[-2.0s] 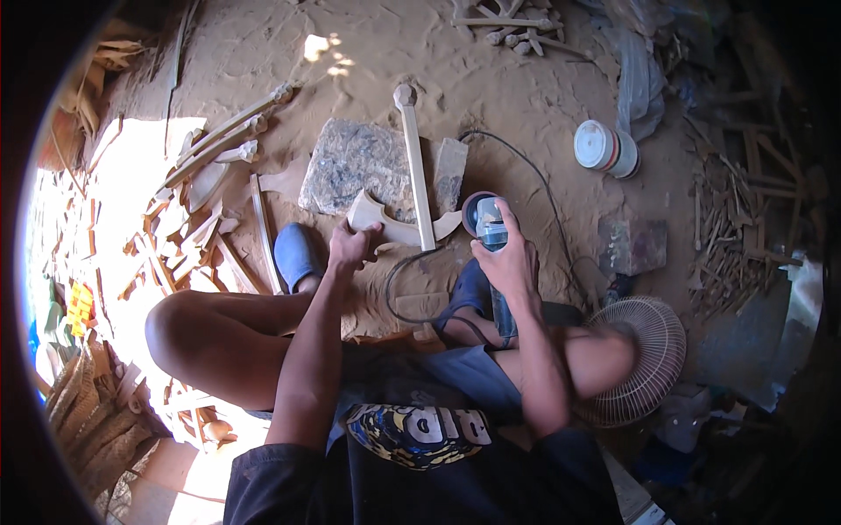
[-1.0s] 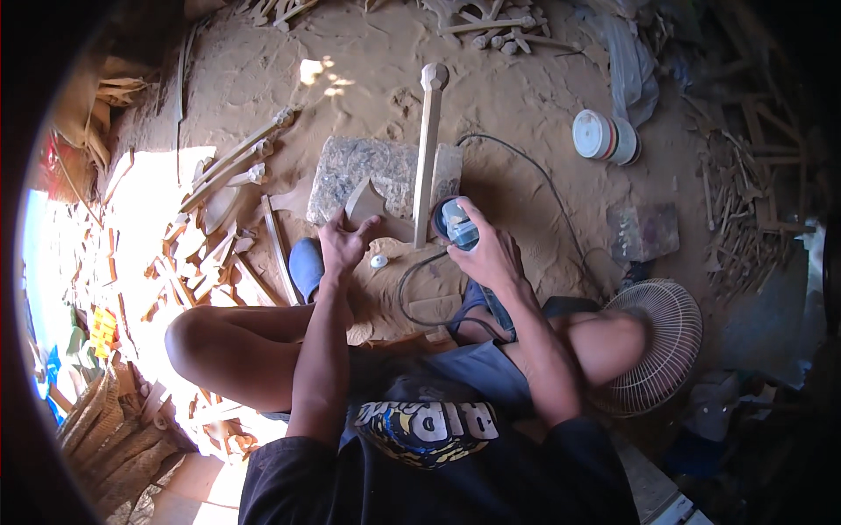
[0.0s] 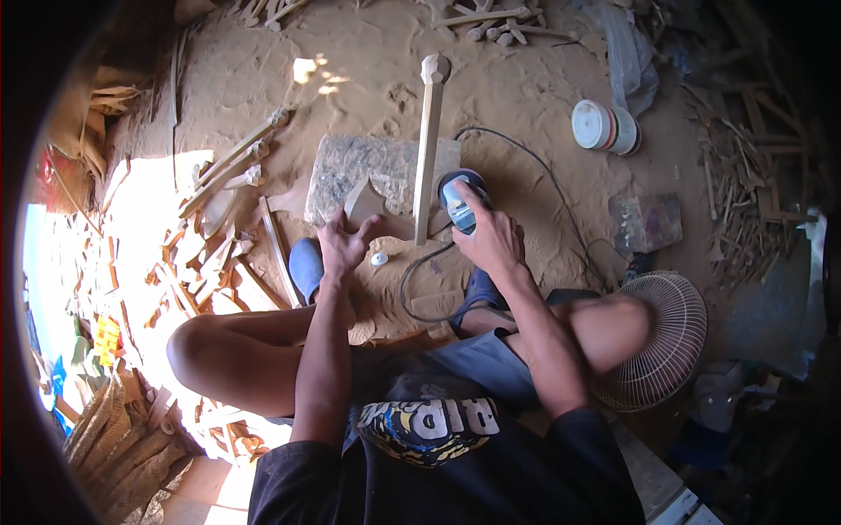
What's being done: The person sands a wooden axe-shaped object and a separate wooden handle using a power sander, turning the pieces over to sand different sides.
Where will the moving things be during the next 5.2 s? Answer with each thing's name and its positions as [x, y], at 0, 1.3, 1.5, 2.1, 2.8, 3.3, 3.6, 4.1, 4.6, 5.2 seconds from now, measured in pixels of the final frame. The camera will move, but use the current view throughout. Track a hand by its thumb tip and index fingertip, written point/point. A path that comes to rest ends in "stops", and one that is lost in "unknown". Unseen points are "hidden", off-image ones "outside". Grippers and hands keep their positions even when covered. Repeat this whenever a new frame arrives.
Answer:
power sander (angle grinder): [470, 226] [508, 219] [498, 226] [468, 257] [462, 260] [480, 247] [482, 235] [462, 256] [473, 247] [514, 236]
left hand: [376, 218]/[360, 211] [375, 230]/[346, 209] [390, 241]/[397, 209] [396, 239]/[398, 231] stops
right hand: [458, 230]/[459, 184] [492, 219]/[516, 169] [481, 229]/[502, 177] [459, 273]/[456, 225] [456, 275]/[450, 227] [467, 256]/[474, 208] [469, 243]/[478, 194] [454, 266]/[454, 219] [461, 255]/[468, 206] [486, 212]/[502, 170]

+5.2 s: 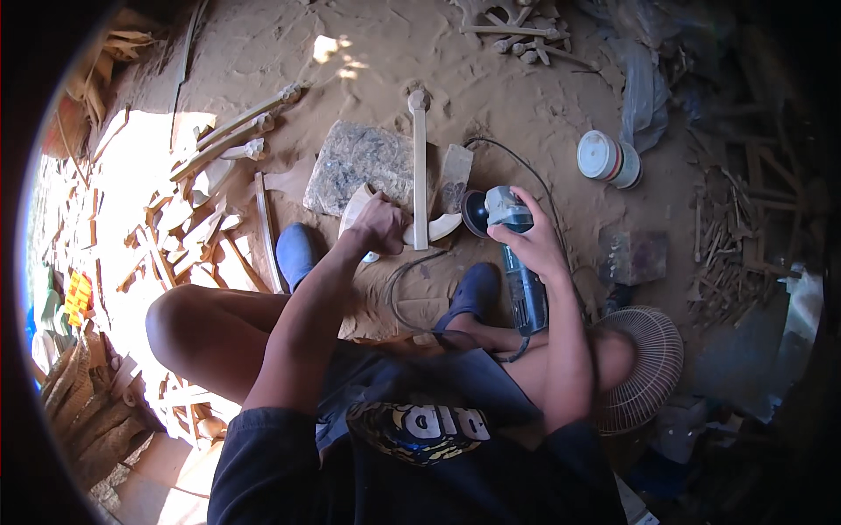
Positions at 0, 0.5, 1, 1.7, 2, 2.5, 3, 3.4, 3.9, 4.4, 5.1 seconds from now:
wooden axe: [420, 199] [420, 200] [420, 184] [322, 83] [178, 104] [105, 168] [100, 176] [178, 119] [224, 78] [230, 101] [358, 102]
power sander (angle grinder): [516, 256] [513, 269] [568, 259] [613, 246] [612, 241] [602, 232] [602, 235] [602, 243] [607, 265] [603, 267] [495, 299]
left hand: [389, 243]/[397, 234] [391, 240]/[395, 236] [407, 224]/[411, 213] [285, 139]/[292, 124] [124, 165]/[156, 139] [142, 199]/[156, 209] [130, 208]/[146, 218] [181, 168]/[221, 170] [272, 165]/[280, 211] [290, 154]/[296, 195] [340, 153]/[345, 162]
right hand: [494, 229]/[514, 189] [490, 252]/[501, 216] [564, 236]/[597, 194] [653, 233]/[624, 221] [661, 220]/[625, 208] [655, 212]/[617, 199] [651, 208]/[617, 200] [642, 222]/[621, 209] [649, 254]/[624, 227] [646, 257]/[625, 222] [502, 292]/[469, 270]

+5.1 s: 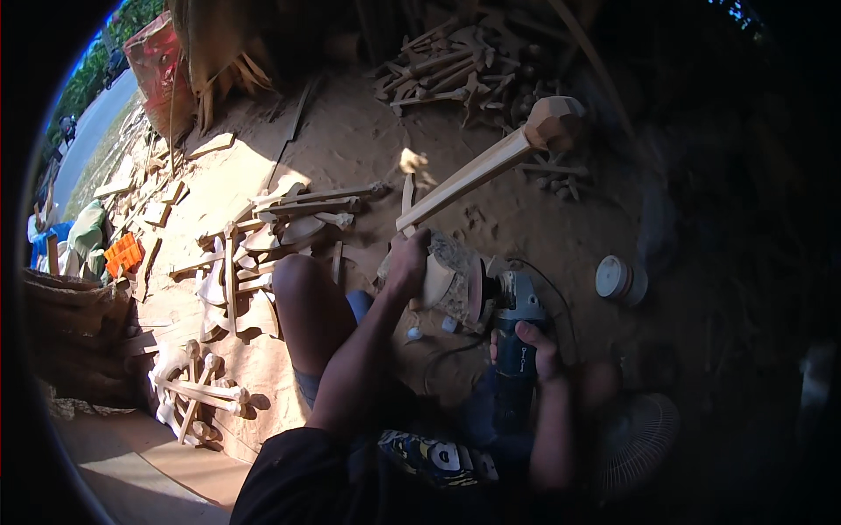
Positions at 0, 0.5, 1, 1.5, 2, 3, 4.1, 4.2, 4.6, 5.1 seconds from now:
wooden axe: [444, 203] [443, 208] [441, 208] [403, 193] [408, 190] [374, 194] [380, 219] [380, 221] [368, 230] [333, 236]
power sander (angle grinder): [516, 335] [500, 335] [502, 339] [500, 329] [487, 318] [478, 321] [536, 332] [547, 331] [604, 342] [602, 344]
left hand: [425, 233]/[426, 242] [430, 238]/[433, 245] [429, 239]/[432, 247] [415, 233]/[420, 244] [417, 229]/[432, 233] [399, 227]/[429, 222] [410, 225]/[405, 242] [411, 225]/[404, 243] [392, 220]/[416, 225] [375, 221]/[376, 228]
right hand: [522, 323]/[501, 319] [509, 317]/[486, 322] [503, 318]/[488, 322] [488, 332]/[497, 305] [463, 335]/[508, 286] [449, 338]/[502, 289] [512, 342]/[555, 309] [527, 338]/[569, 307] [629, 324]/[617, 310] [638, 332]/[618, 311]

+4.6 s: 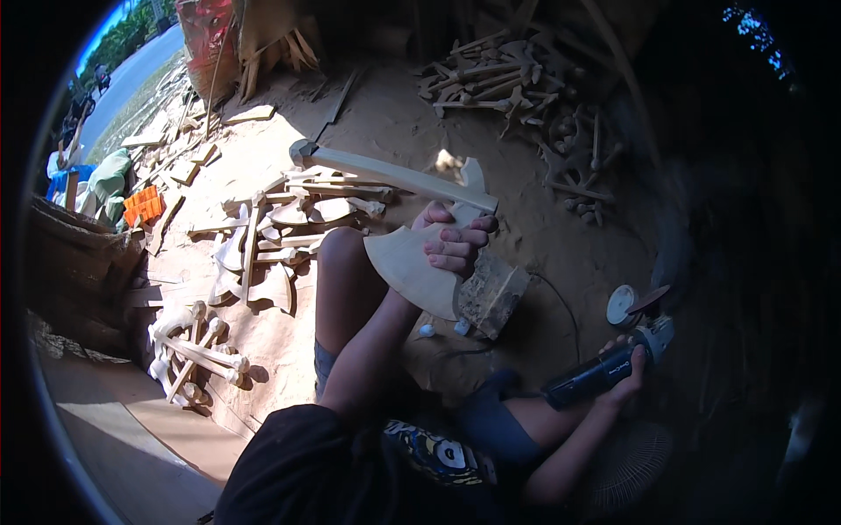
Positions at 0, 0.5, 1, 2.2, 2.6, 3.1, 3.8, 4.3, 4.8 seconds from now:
wooden axe: [418, 217] [377, 218] [376, 232] [459, 211] [476, 264] [467, 266] [470, 262] stops
power sander (angle grinder): [615, 364] [613, 365] [612, 366] [614, 366] [598, 374] [533, 345] [507, 345] stops
left hand: [442, 211]/[465, 220] [420, 211]/[420, 218] [413, 212]/[417, 216] [441, 204]/[444, 216] [466, 273]/[468, 282] [458, 262]/[459, 274] stops
right hand: [641, 348]/[632, 334] [649, 357]/[632, 336] [649, 361]/[633, 338] [645, 361]/[630, 341] [600, 364]/[616, 345] [518, 343]/[551, 329] [488, 347]/[522, 323] [487, 346]/[523, 322] [489, 354]/[526, 320]

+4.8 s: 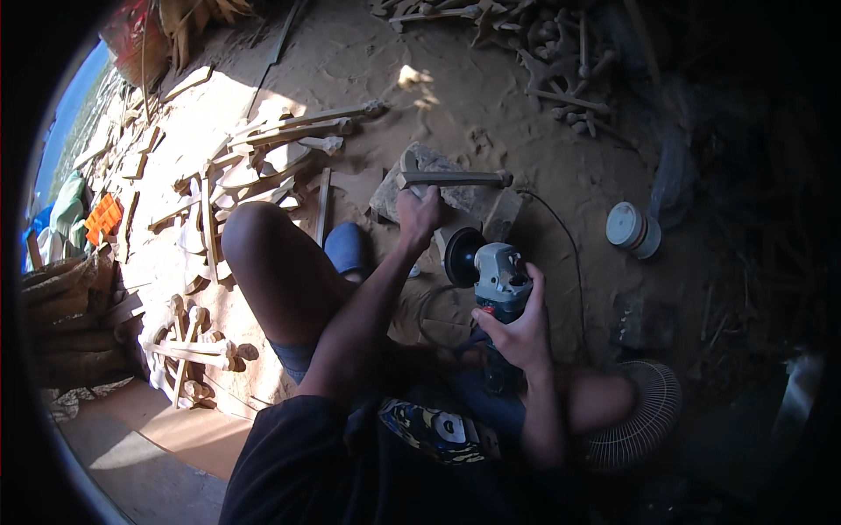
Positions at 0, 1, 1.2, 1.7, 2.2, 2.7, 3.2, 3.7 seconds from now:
wooden axe: [444, 188] [448, 196] [444, 189] [438, 181] [437, 191] [437, 195] [90, 235] [121, 349]
power sander (angle grinder): [498, 294] [525, 286] [586, 298] [618, 319] [522, 286] [535, 273] hidden hidden
left hand: [438, 187]/[436, 202] [429, 185]/[433, 195] [418, 176]/[423, 179] [409, 170]/[417, 174] [415, 182]/[421, 182] [415, 182]/[419, 185] [80, 253]/[90, 204] [99, 376]/[110, 367]
right hand: [481, 312]/[523, 265] [505, 295]/[548, 261] [576, 291]/[616, 266] [634, 297]/[636, 288] [495, 305]/[550, 252] [519, 283]/[572, 246] unknown

